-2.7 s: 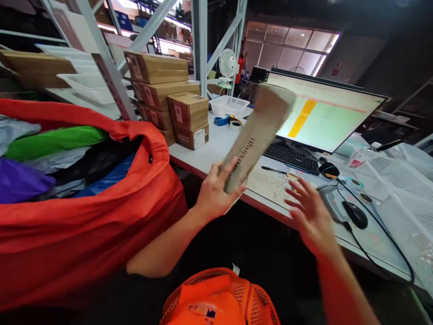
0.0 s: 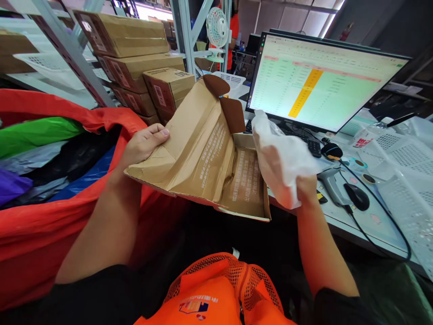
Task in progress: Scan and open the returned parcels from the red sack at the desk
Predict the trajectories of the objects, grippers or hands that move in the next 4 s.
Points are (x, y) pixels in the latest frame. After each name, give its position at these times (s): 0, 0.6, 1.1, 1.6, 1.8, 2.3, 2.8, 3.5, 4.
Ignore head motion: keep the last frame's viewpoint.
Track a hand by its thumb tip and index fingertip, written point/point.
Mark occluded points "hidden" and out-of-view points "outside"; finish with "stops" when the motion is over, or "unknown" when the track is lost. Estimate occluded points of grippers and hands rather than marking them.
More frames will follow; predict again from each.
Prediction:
cardboard box with hinged lid: (213, 162) (209, 158) (212, 153) (221, 148) (224, 146) (227, 130) (232, 142) (220, 144) (221, 150)
clear zip bag with white backing: (283, 160) (240, 168) (243, 168) (239, 170) (237, 171) (223, 162) (228, 164) (224, 169) (225, 173)
white strapless bra: hidden (241, 170) (243, 170) (239, 172) (236, 172) (222, 165) (226, 165) (223, 172) (224, 176)
left hand: (175, 134)/(163, 138) (179, 133)/(164, 135) (178, 127)/(160, 130) (183, 108)/(178, 108) (184, 96)/(186, 100) (212, 74)/(205, 73) (217, 137)/(220, 133) (210, 142)/(208, 136) (216, 166)/(213, 158)
right hand: (282, 158)/(273, 153) (233, 186)/(237, 166) (231, 209)/(228, 188) (252, 194)/(242, 178) (260, 162)/(256, 145) (246, 166)/(243, 155) (248, 165)/(243, 155) (246, 165)/(242, 152) (244, 157)/(243, 155)

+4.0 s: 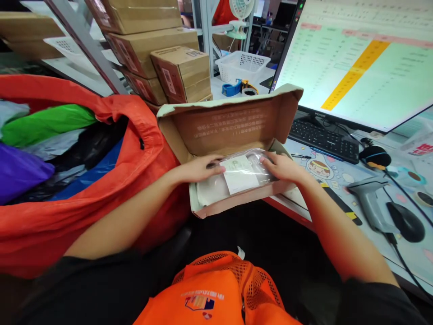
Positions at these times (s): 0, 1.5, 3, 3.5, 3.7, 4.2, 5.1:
cardboard box with hinged lid: (233, 152) (245, 130) stops
clear zip bag with white backing: (237, 175) (243, 153) (253, 139) (244, 158) (244, 153) (244, 144) (255, 147)
white strapless bra: (235, 178) (243, 155) (253, 140) (244, 158) (244, 154) (244, 145) (252, 150)
left hand: (226, 168)/(225, 156) (228, 167)/(227, 136) (208, 141)/(205, 137) (206, 161)/(211, 161) (205, 152)/(207, 152) (214, 107)/(206, 105) (258, 123)/(257, 104)
right hand: (260, 158)/(259, 154) (269, 142)/(267, 135) (296, 159)/(303, 154) (280, 183)/(273, 174) (288, 172)/(279, 168) (299, 114)/(303, 120) (308, 126)/(310, 128)

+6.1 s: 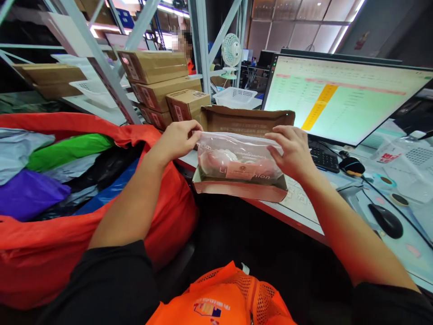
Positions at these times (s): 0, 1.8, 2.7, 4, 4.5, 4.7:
clear zip bag with white backing: (238, 157) (245, 167) (240, 165) (246, 144) stops
white strapless bra: (238, 162) (244, 170) (262, 147) hidden (245, 165) (245, 168)
left hand: (202, 135)/(204, 135) (225, 155)/(226, 154) (209, 150)/(208, 154) (232, 135)/(233, 131) (223, 163)/(215, 151) (223, 164)/(217, 154)
right hand: (270, 146)/(265, 138) (253, 171)/(251, 170) (293, 129)/(292, 138) unknown

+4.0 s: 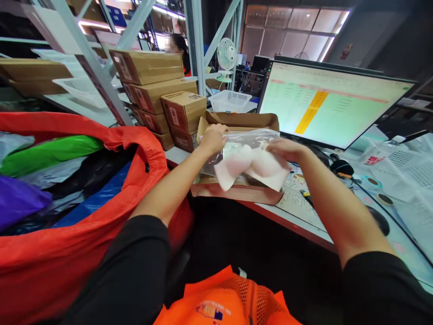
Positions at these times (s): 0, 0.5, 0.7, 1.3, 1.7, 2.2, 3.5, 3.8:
white strapless bra: hidden (241, 168) (241, 170) (259, 168) (259, 185) (250, 186) (244, 173) (244, 173)
left hand: (228, 138)/(230, 134) (220, 166)/(211, 154) (219, 167)/(213, 157) (224, 148)/(220, 148) (234, 167)/(231, 168) (222, 167)/(218, 169) (198, 208)/(199, 208) (257, 271)/(248, 272)

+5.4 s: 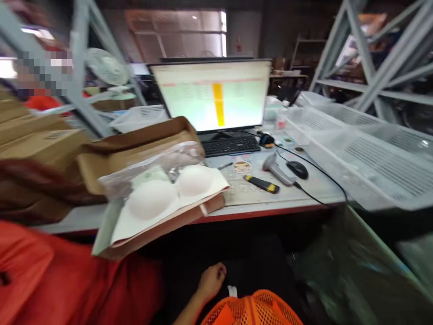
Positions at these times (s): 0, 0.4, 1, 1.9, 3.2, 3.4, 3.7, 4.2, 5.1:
white bubble mailer with shipping label: hidden hidden (270, 238) (251, 249) (252, 229) (254, 228) (255, 229) (256, 228) (240, 266)
left hand: (220, 272)/(225, 274) (235, 283)/(236, 262) (216, 306)/(223, 213) (223, 238)/(226, 225) (221, 232)/(222, 222) (222, 233)/(224, 223) (223, 235)/(224, 223) (227, 238)/(224, 223) (220, 295)/(219, 259)

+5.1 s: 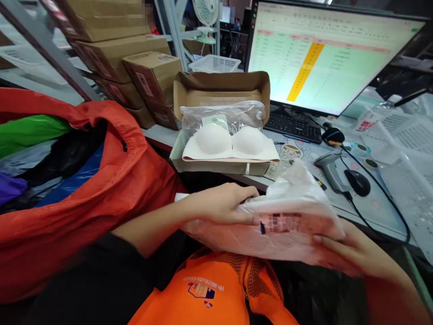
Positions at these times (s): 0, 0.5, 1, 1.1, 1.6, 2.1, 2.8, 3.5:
white strapless bra: (231, 145) (231, 145) (231, 145) (231, 145) (231, 145) (232, 146) (224, 159) (227, 135)
white bubble mailer with shipping label: (274, 221) (257, 18) outside outside (209, 87) (190, 68) (197, 54) (214, 63)
left hand: (258, 226)/(259, 207) (167, 90)/(101, 13) unknown

